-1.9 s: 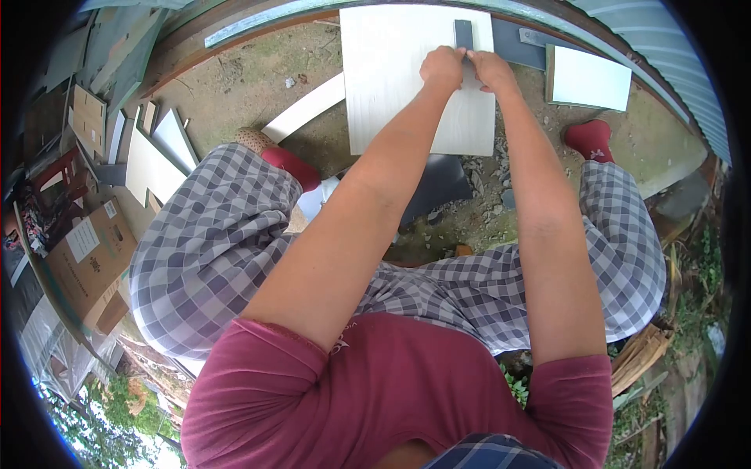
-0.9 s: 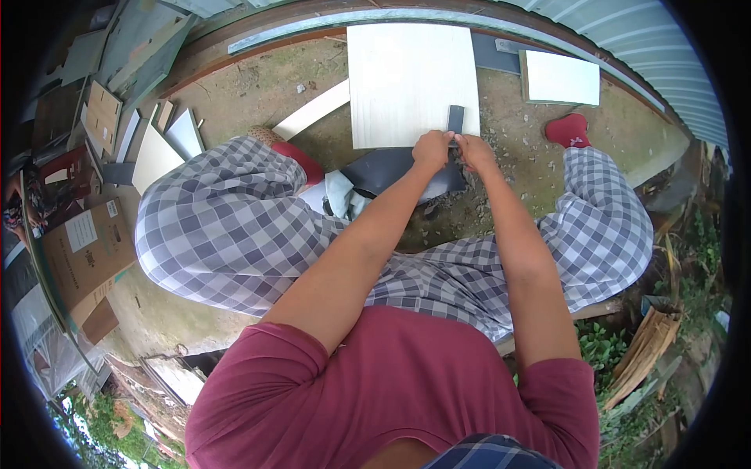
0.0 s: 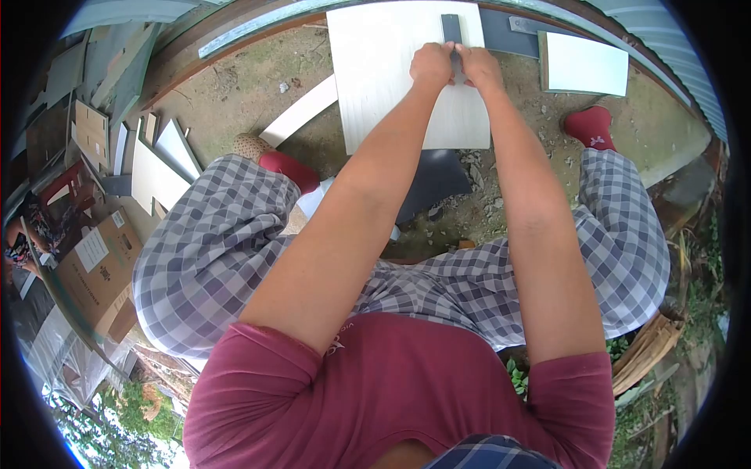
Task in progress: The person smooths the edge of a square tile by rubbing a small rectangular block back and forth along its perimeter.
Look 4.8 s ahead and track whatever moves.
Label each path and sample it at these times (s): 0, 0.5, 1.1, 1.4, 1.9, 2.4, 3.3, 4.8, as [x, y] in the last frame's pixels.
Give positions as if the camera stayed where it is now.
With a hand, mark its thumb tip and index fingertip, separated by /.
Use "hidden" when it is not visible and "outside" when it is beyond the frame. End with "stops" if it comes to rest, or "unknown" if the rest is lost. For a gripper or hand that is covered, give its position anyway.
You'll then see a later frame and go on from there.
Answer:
dark gray rectangular sanding block: [454, 43] [456, 21] [479, 107] [472, 126] [462, 106] [466, 63] [468, 27] [448, 93]
left hand: [450, 45]/[446, 63] [451, 22]/[447, 41] [467, 121]/[464, 116] [465, 128]/[457, 142] [458, 109]/[451, 130] [464, 65]/[458, 87] [460, 30]/[451, 45] [445, 100]/[437, 115]
right hand: [456, 45]/[462, 62] [457, 22]/[465, 41] [482, 111]/[485, 130] [474, 131]/[478, 149] [466, 111]/[467, 127] [470, 67]/[471, 85] [471, 32]/[473, 52] [451, 99]/[452, 108]

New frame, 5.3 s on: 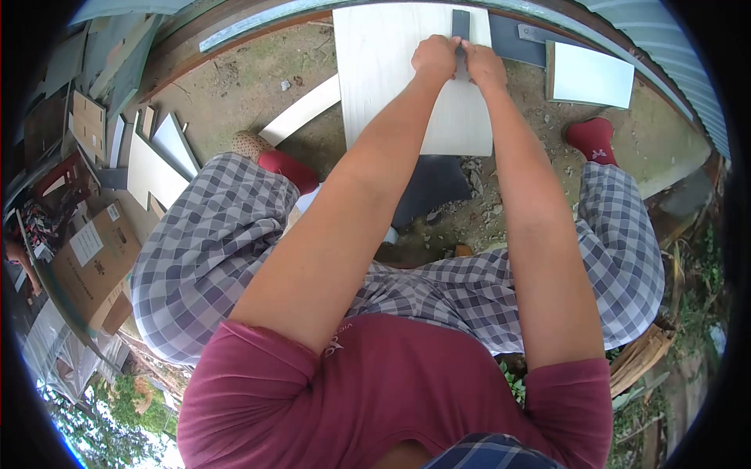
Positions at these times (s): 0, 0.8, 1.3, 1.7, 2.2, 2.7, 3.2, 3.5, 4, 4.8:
dark gray rectangular sanding block: [461, 38] [456, 77] [452, 127] [445, 133] [438, 109] [441, 44] [441, 28] [441, 55] [439, 121] [424, 110]
left hand: [457, 41]/[452, 59] [452, 80]/[445, 98] [447, 132]/[439, 152] [438, 139]/[430, 158] [435, 112]/[429, 134] [437, 48]/[432, 67] [436, 31]/[433, 53] [438, 60]/[431, 75] [432, 124]/[427, 142] [419, 115]/[416, 138]
right hand: [462, 42]/[466, 52] [459, 82]/[461, 90] [454, 132]/[459, 150] [446, 141]/[449, 147] [442, 112]/[450, 131] [444, 49]/[449, 60] [444, 31]/[448, 44] [445, 60]/[448, 74] [444, 127]/[444, 141] [427, 116]/[432, 122]

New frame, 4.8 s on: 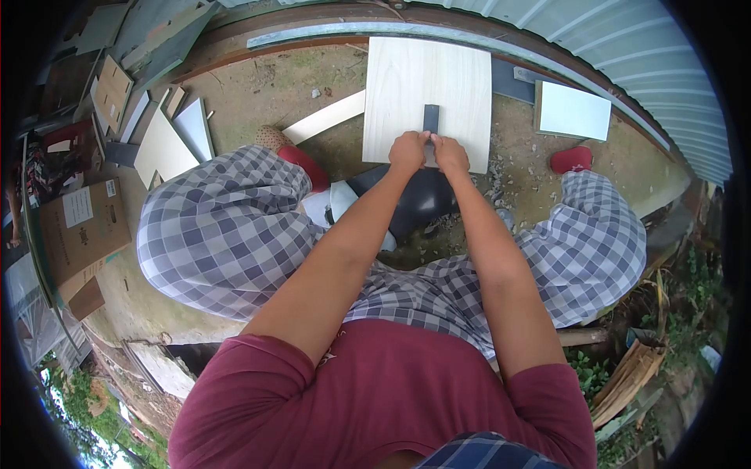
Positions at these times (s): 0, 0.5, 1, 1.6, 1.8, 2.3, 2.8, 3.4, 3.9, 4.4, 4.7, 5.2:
dark gray rectangular sanding block: [431, 130] [439, 75] [441, 66] [432, 133] [426, 148] [420, 134] [423, 93] [428, 61] [428, 102] [416, 146] [415, 144] [414, 125]
left hand: [428, 132]/[422, 152] [435, 76]/[430, 93] [435, 66]/[429, 82] [429, 136]/[421, 149] [422, 150]/[417, 169] [417, 136]/[413, 155] [421, 93]/[416, 115] [426, 61]/[420, 81] [426, 101]/[419, 123] [413, 147]/[410, 168] [413, 145]/[409, 165] [411, 127]/[409, 148]
right hand: [433, 136]/[435, 145] [441, 80]/[444, 93] [443, 68]/[447, 79] [433, 139]/[436, 147] [429, 153]/[433, 163] [423, 140]/[427, 149] [425, 98]/[428, 110] [431, 65]/[434, 77] [430, 106]/[432, 117] [418, 149]/[425, 157] [417, 148]/[423, 156] [418, 130]/[423, 148]

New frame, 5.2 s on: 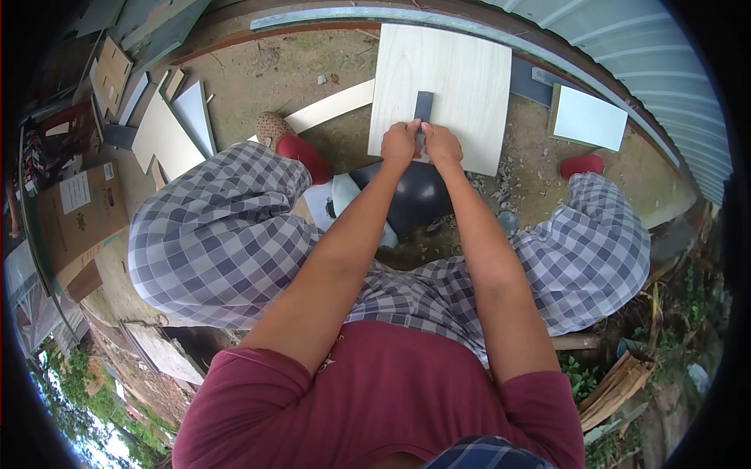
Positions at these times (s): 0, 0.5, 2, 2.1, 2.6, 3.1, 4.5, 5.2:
dark gray rectangular sanding block: [421, 118] [423, 71] [414, 135] [412, 135] [409, 130] [411, 103] [411, 103] [401, 134]
left hand: [419, 120]/[415, 142] [420, 71]/[417, 91] [412, 135]/[407, 155] [410, 137]/[404, 157] [407, 131]/[403, 151] [407, 103]/[404, 123] [409, 104]/[405, 124] [397, 136]/[394, 155]
right hand: [425, 123]/[429, 142] [426, 77]/[429, 90] [417, 138]/[422, 151] [414, 142]/[419, 153] [412, 135]/[418, 151] [412, 109]/[417, 128] [412, 109]/[415, 120] [401, 141]/[408, 151]

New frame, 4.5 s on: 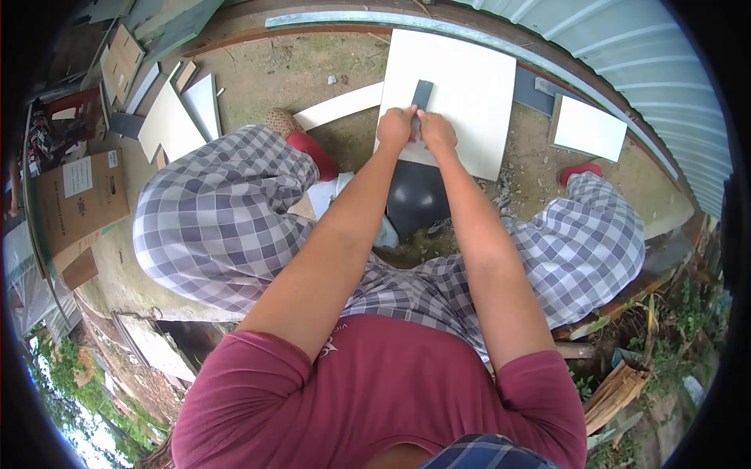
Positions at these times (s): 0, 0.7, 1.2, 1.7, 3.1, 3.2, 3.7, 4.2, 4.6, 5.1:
dark gray rectangular sanding block: [418, 107] [407, 136] [408, 121] [409, 76] [407, 120] [405, 127] [398, 133] [394, 113] [398, 81] [407, 44]
left hand: [416, 107]/[412, 126] [403, 138]/[399, 156] [403, 122]/[400, 142] [406, 77]/[405, 97] [403, 121]/[400, 140] [401, 129]/[397, 147] [394, 134]/[390, 150] [389, 114]/[388, 135] [395, 80]/[391, 101] [402, 45]/[399, 65]
right hand: [419, 113]/[421, 124] [406, 142]/[412, 154] [410, 126]/[413, 145] [411, 82]/[411, 103] [408, 126]/[413, 133] [407, 133]/[411, 141] [397, 138]/[406, 146] [394, 117]/[403, 128] [401, 85]/[409, 103] [409, 48]/[418, 65]

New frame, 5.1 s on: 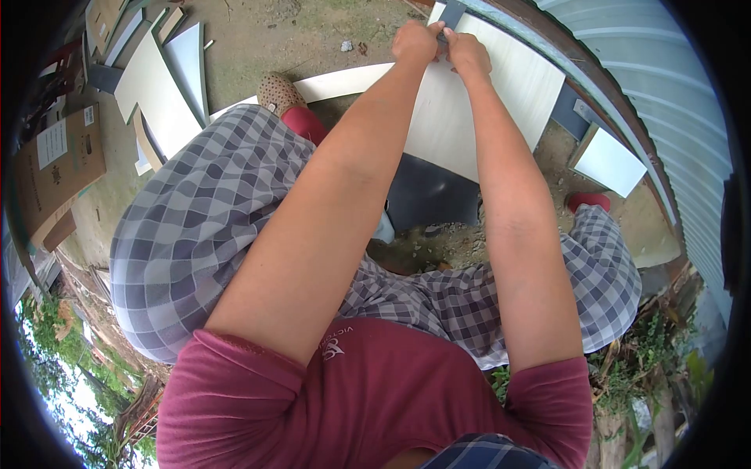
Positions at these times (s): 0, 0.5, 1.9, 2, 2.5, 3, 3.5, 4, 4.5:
dark gray rectangular sanding block: [446, 25] [452, 47] [436, 110] [439, 102] [452, 60] [463, 31] [460, 65] [447, 124] [440, 129]
left hand: [441, 24]/[433, 47] [450, 46]/[438, 68] [431, 112]/[425, 133] [434, 105]/[426, 125] [448, 61]/[437, 83] [461, 29]/[449, 53] [459, 65]/[446, 87] [444, 126]/[434, 144] [437, 131]/[428, 149]
right hand: [448, 29]/[452, 49] [452, 53]/[455, 62] [436, 117]/[441, 123] [439, 110]/[443, 117] [451, 67]/[453, 77] [464, 36]/[465, 47] [460, 70]/[462, 80] [448, 132]/[453, 139] [442, 137]/[446, 143]

